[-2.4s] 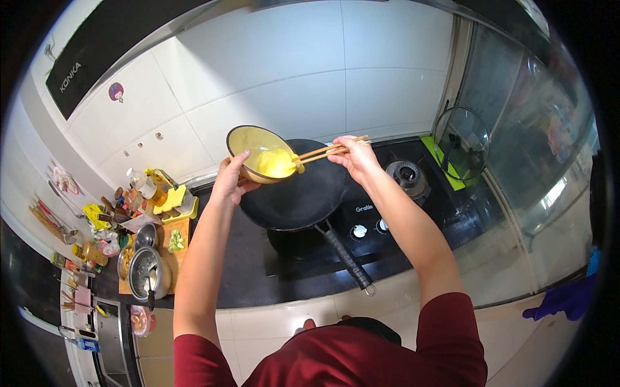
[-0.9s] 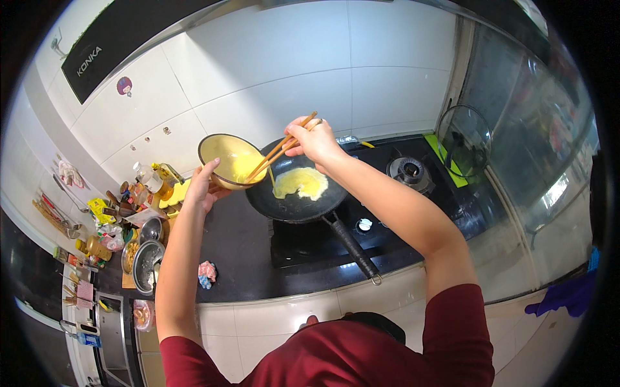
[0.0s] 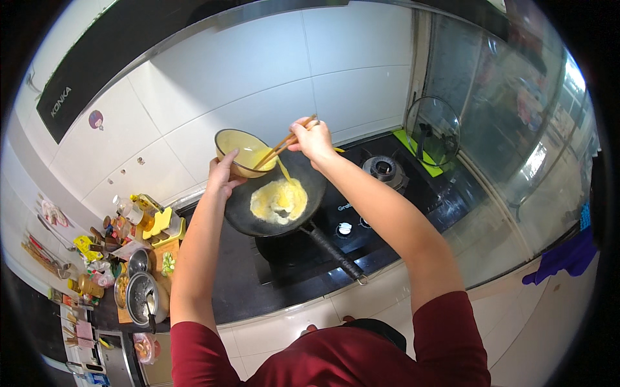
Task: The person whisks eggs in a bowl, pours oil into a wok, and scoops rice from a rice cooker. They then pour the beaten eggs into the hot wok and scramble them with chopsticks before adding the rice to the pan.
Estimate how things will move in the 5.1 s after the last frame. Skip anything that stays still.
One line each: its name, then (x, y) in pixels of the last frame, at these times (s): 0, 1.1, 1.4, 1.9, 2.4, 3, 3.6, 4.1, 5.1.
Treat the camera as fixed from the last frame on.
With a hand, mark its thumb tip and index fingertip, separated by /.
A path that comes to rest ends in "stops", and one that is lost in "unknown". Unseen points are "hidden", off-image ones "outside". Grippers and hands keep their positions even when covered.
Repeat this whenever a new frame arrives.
yellow bowl: (245, 154) (251, 178) (241, 181) (256, 174) (259, 176) (266, 180) (264, 182) (263, 182) (266, 178)
pair of wooden chopsticks: (284, 144) (293, 171) (286, 175) (304, 165) (298, 185) (303, 183) (301, 180) (308, 176) (300, 182)
left hand: (236, 149)/(226, 157) (245, 179)/(228, 174) (239, 190)/(217, 173) (258, 202)/(236, 160) (264, 210)/(241, 164) (273, 214)/(249, 169) stops
right hand: (292, 125)/(290, 129) (301, 152)/(299, 158) (296, 155)/(294, 160) (320, 149)/(313, 153) (307, 172)/(302, 178) (311, 170)/(306, 174) (309, 170)/(304, 174) (318, 164)/(312, 168) (308, 175)/(306, 178)

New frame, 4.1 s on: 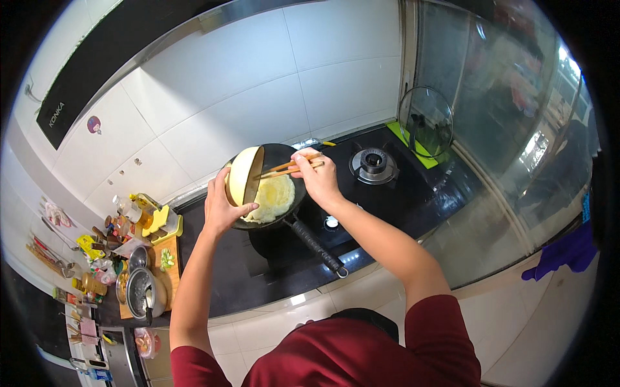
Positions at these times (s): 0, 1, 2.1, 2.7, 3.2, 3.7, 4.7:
yellow bowl: (245, 176) (248, 172) (234, 172) (234, 176) (214, 187) (219, 186) (204, 258)
left hand: (255, 206)/(229, 166) (256, 204)/(233, 164) (245, 199)/(214, 171) (240, 199)/(210, 177) (206, 202)/(201, 200) (206, 204)/(206, 200) (205, 272)/(210, 271)
right hand: (296, 156)/(291, 160) (287, 168)/(286, 170) (289, 163)/(286, 167) (291, 153)/(288, 155) (300, 154)/(297, 156) (297, 151)/(292, 156) (286, 161)/(286, 162)

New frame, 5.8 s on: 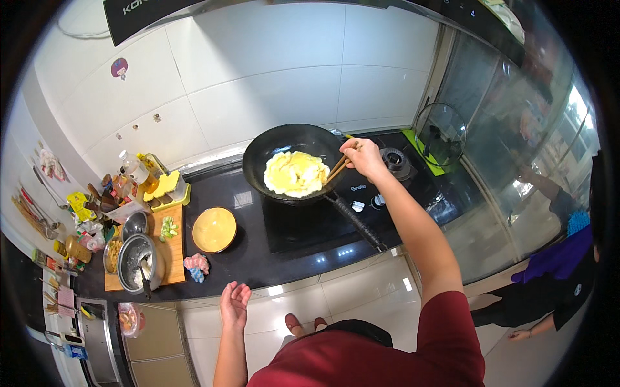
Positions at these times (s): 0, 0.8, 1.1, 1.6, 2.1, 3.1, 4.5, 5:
pair of wooden chopsticks: (339, 165) (281, 164) (299, 169) (322, 153) (293, 159) (312, 165) (321, 154) (320, 164)
left hand: (225, 285)/(235, 284) (201, 275)/(209, 273) (211, 268)/(219, 267) (204, 281)/(212, 279) (204, 282)/(212, 280) (212, 277)/(220, 275) stops
right hand: (343, 151)/(340, 152) (286, 156)/(286, 156) (307, 156)/(306, 157) (329, 144)/(329, 143) (298, 149)/(299, 150) (314, 150)/(315, 153) (320, 146)/(321, 146) (317, 151)/(318, 154)

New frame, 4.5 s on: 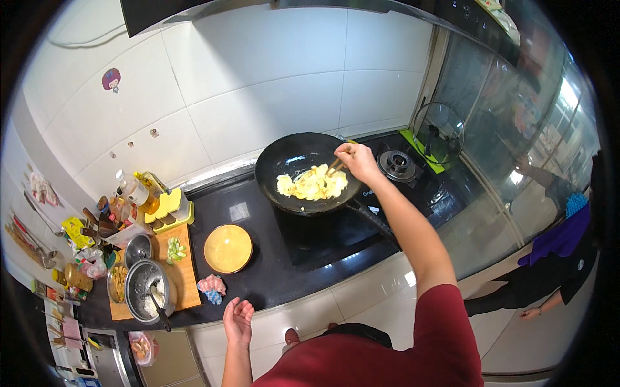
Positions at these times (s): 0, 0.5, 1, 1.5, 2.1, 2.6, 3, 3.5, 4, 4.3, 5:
pair of wooden chopsticks: (337, 163) (339, 173) (315, 178) (321, 166) (334, 162) (326, 178) (319, 157) (336, 168) (311, 173) (323, 187) (311, 178)
pink and blue cloth: (212, 288) (212, 288) (212, 288) (212, 288) (211, 288) (239, 285) (253, 278) stops
left hand: (229, 302)/(238, 299) (231, 302)/(239, 298) (232, 298)/(241, 296) (231, 297)/(239, 294) (222, 298)/(209, 295) (257, 295)/(245, 289) (265, 298)/(250, 288) (259, 308)/(247, 300) (260, 310)/(249, 302) (267, 306)/(256, 297) (289, 299)/(273, 283)
right hand: (337, 155)/(336, 154) (336, 161)/(336, 163) (315, 166)/(316, 168) (321, 164)/(320, 161) (340, 153)/(339, 151) (327, 168)/(326, 168) (322, 150)/(321, 149) (337, 155)/(337, 155) (314, 158)/(314, 160) (329, 172)/(329, 173) (318, 161)/(316, 163)

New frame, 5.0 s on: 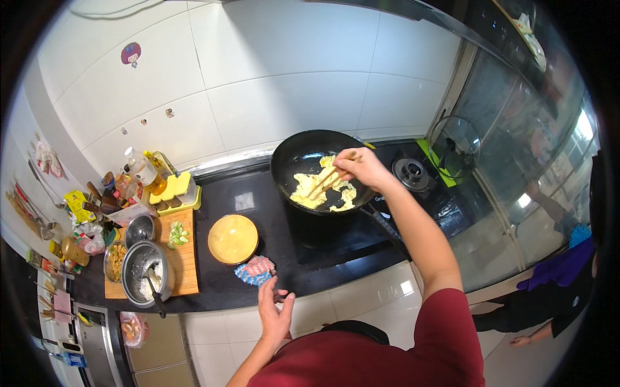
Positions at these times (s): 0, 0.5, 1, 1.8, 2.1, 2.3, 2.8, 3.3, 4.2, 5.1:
pair of wooden chopsticks: (329, 177) (344, 156) (322, 176) (354, 169) (343, 165) (327, 182) (350, 154) (361, 167) (364, 169) (347, 188)
left hand: (292, 297)/(277, 280) (302, 310)/(289, 290) (295, 304)/(280, 286) unknown
right hand: (338, 161)/(336, 163) (348, 148)/(347, 148) (334, 164)/(332, 164) (356, 154)/(357, 157) (354, 149)/(351, 151) (336, 159)/(334, 162) (356, 143)/(356, 144) (368, 148)/(367, 150) (367, 156)/(367, 156) (353, 171)/(354, 172)

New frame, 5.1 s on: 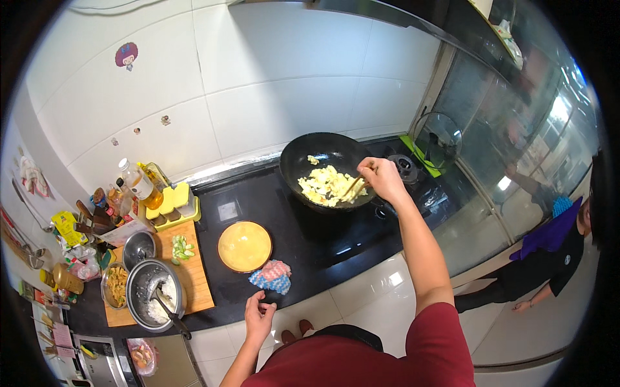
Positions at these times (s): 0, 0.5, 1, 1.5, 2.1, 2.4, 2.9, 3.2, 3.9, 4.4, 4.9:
yellow bowl: (245, 247) (245, 247) (241, 230) stops
pair of wooden chopsticks: (357, 184) (335, 170) (350, 171) (325, 163) (336, 183) (361, 163) (341, 165) (266, 199) (240, 219) (244, 227) (244, 227)
left hand: (272, 305)/(263, 292) (257, 276)/(248, 272) (253, 262)/(236, 255) (258, 285)/(243, 270) (253, 288)/(238, 275) (252, 294)/(238, 281) (250, 296)/(236, 284) (252, 296)/(239, 285) (233, 308)/(220, 300) (218, 320)/(203, 315) (225, 323)/(210, 316)
right hand: (362, 168)/(362, 169) (341, 159)/(341, 160) (361, 163)/(361, 162) (336, 152)/(334, 152) (350, 165)/(350, 167) (369, 151)/(368, 153) (350, 172)/(348, 167) (276, 232)/(268, 222) (251, 259)/(238, 248) (196, 271)/(188, 248) (180, 265)/(171, 249)

